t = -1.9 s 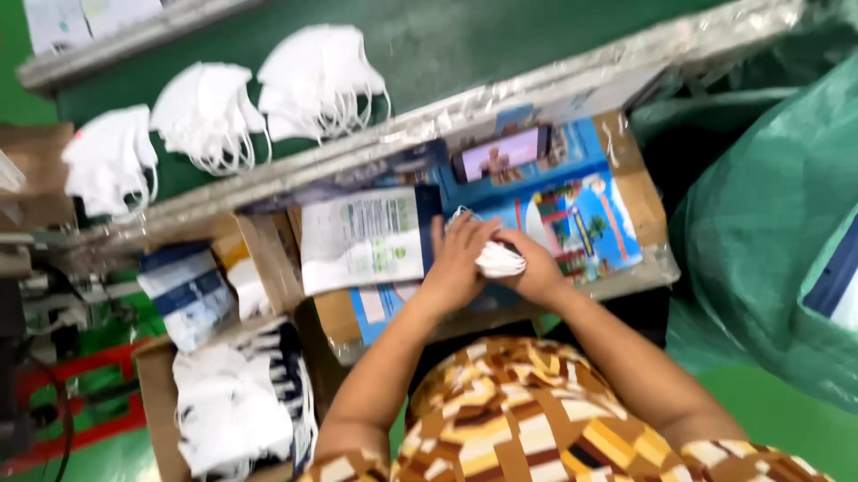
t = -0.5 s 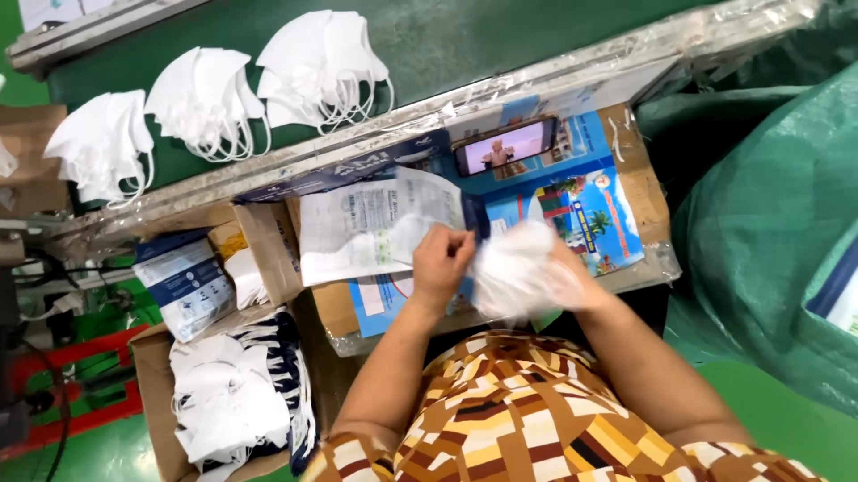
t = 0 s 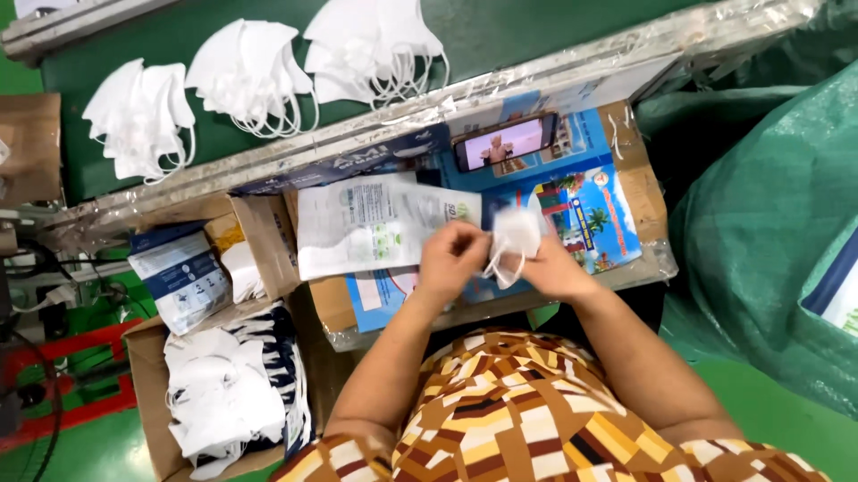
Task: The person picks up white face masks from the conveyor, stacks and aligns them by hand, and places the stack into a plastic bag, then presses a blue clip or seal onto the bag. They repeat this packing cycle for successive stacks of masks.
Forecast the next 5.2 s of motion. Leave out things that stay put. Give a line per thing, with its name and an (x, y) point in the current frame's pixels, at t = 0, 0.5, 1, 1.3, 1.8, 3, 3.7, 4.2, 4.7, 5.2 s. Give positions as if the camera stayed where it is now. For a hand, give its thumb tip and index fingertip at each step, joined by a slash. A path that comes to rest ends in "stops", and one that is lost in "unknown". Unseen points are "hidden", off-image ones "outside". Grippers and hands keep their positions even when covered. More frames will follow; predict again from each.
stack of white face masks: (371, 43) (371, 43) (371, 43) (371, 43) (371, 43) (513, 225) (525, 257) (513, 223) (507, 238) (499, 251)
white plastic bag with blue top: (429, 225) (474, 263) (484, 282) (493, 277) (631, 153) hidden hidden hidden hidden hidden
white plastic bag with blue top: hidden (370, 228) (370, 228) (370, 228) (370, 228) (370, 228) (370, 228) (367, 226) (437, 219) (472, 283)
left hand: (485, 245)/(480, 242) (476, 234)/(475, 235) (487, 256)/(482, 248) (496, 258)/(494, 249) (463, 111)/(451, 82) (496, 265)/(503, 194) (434, 222)/(425, 198) (434, 223)/(424, 210) (461, 242)/(450, 247) (473, 239)/(471, 232)
right hand: (503, 263)/(494, 251) (495, 275)/(491, 255) (512, 277)/(511, 250) (508, 261)/(503, 254) (637, 222)/(618, 222) (511, 253)/(522, 209) (555, 260)/(537, 245) (533, 243)/(526, 213) (499, 237)/(504, 221) (498, 275)/(492, 259)

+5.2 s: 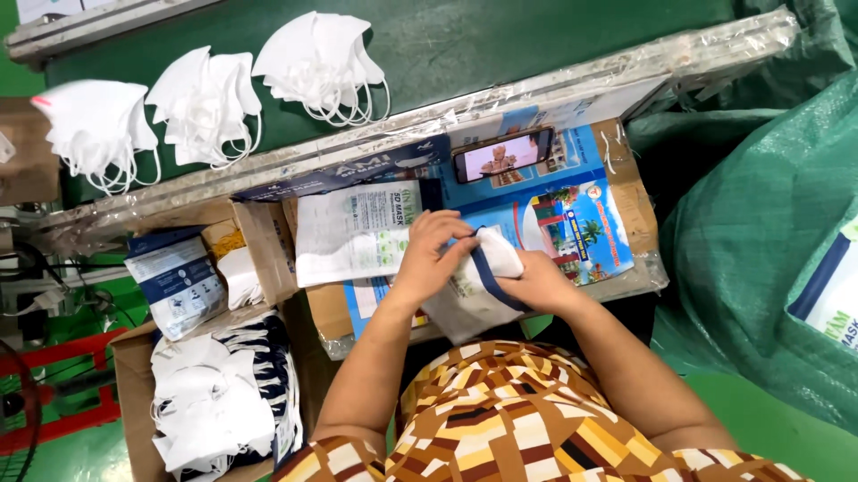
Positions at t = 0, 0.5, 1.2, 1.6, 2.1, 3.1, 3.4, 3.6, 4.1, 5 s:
stack of white face masks: (319, 63) (319, 63) (319, 63) (428, 17) (518, 208) (496, 239) (506, 248) (502, 245) (500, 253) (540, 210)
white plastic bag with blue top: (469, 288) (467, 274) (519, 167) hidden hidden hidden hidden hidden hidden hidden
left hand: (471, 245)/(468, 238) (461, 235)/(459, 232) (428, 180)/(412, 148) (467, 60)/(429, 4) (488, 237)/(485, 196) (475, 261)/(472, 193) (491, 264)/(500, 207) (482, 247)/(485, 215) (478, 253)/(500, 211) (434, 228)/(425, 212)
right hand: (494, 282)/(488, 266) (499, 277)/(494, 259) (604, 225)/(602, 226) (628, 224)/(626, 204) (533, 230)/(541, 182) (511, 252)/(508, 227) (504, 262)/(508, 225) (506, 252)/(508, 231) (488, 268)/(502, 224) (541, 224)/(540, 214)

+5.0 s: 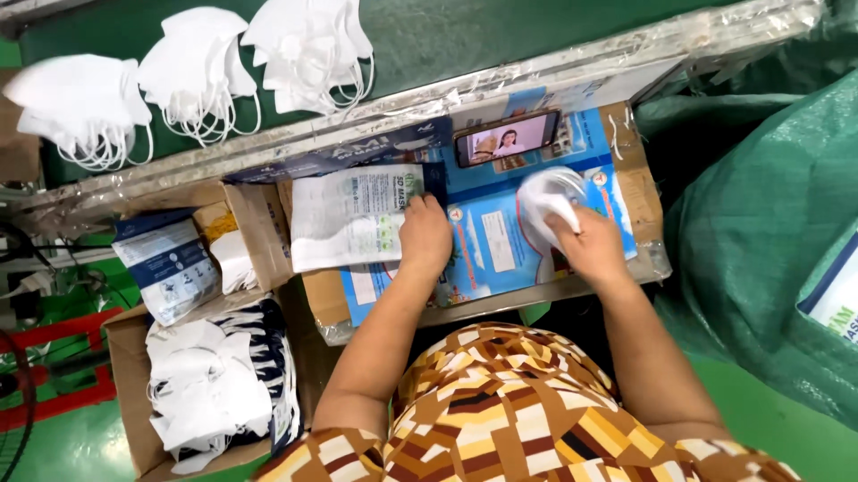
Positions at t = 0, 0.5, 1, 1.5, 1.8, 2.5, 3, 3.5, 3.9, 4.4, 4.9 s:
stack of white face masks: (550, 206) (471, 259) (503, 241) hidden hidden hidden hidden hidden hidden hidden hidden
stack of white face masks: (308, 50) (308, 50) (308, 50) (308, 50) (308, 50) (308, 50) (308, 50) (315, 30) (484, 182) (501, 243) (497, 249)
white plastic bag with blue top: (366, 217) (427, 214) (471, 260) (459, 270) (456, 308) (461, 289) (615, 129) hidden hidden hidden hidden
left hand: (438, 221)/(429, 204) (473, 238)/(457, 234) (471, 225)/(458, 198) (484, 231)/(473, 229) (487, 255)/(481, 241) (465, 251)/(458, 245) (410, 219)/(395, 201) (351, 57)/(311, 18) (456, 199)/(462, 180) (476, 269)/(484, 218) (483, 272)/(487, 216)
right hand: (548, 220)/(548, 209) (489, 255)/(490, 237) (499, 266)/(491, 256) (507, 271)/(501, 264) (506, 248)/(497, 234) (504, 221)/(494, 211) (664, 182)/(659, 206) (638, 228)/(633, 209) (532, 212)/(557, 140) (491, 267)/(536, 209) (494, 269)/(515, 221)

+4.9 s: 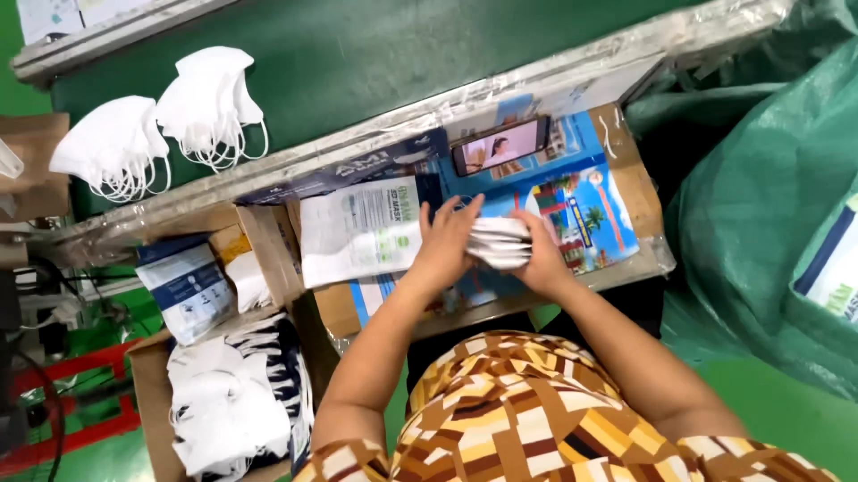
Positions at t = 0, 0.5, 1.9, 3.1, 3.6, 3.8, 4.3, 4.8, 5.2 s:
stack of white face masks: (499, 241) (520, 255) (499, 236) hidden hidden hidden hidden hidden hidden
stack of white face masks: (210, 103) (210, 103) (210, 103) (210, 103) (210, 103) (210, 103) (202, 84) (493, 209) (510, 247)
white plastic bag with blue top: (367, 232) (367, 232) (458, 250) (482, 272) (475, 258) (482, 253) hidden hidden hidden
left hand: (487, 265)/(487, 209) (456, 248)/(467, 213) (476, 233)/(474, 233) (481, 249)/(479, 243) (449, 231)/(449, 231) (456, 227)/(456, 222) (225, 114)/(214, 99) (469, 239)/(478, 211) (491, 263)/(502, 209)
right hand: (498, 262)/(516, 213) (536, 262)/(530, 249) (494, 264)/(492, 267) (494, 252)/(487, 244) (511, 253)/(523, 252) (535, 254)/(542, 256) (700, 209)/(704, 184) (504, 220)/(518, 170) (500, 269)/(530, 198)

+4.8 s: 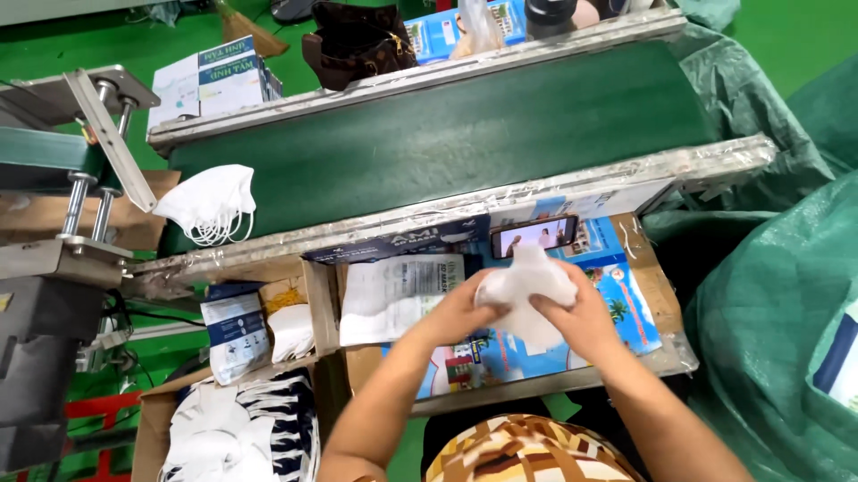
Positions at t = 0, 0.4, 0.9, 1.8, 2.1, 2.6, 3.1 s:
stack of white face masks: (527, 291) (537, 331) (540, 316) (603, 396) (583, 313) (543, 353) (506, 304)
white plastic bag with blue top: (406, 297) (406, 297) (406, 297) (406, 297) (409, 307) (443, 285) (449, 324)
left hand: (502, 316)/(510, 292) (514, 346)/(529, 296) (523, 331)/(522, 297) (462, 317)/(452, 289) (480, 312)/(463, 289) (487, 285)/(479, 286) (493, 319)/(485, 322)
right hand: (533, 303)/(546, 263) (522, 353)/(554, 290) (542, 326)/(570, 287) (580, 347)/(568, 340) (586, 318)/(586, 304) (537, 341)/(533, 325) (509, 316)/(506, 295)

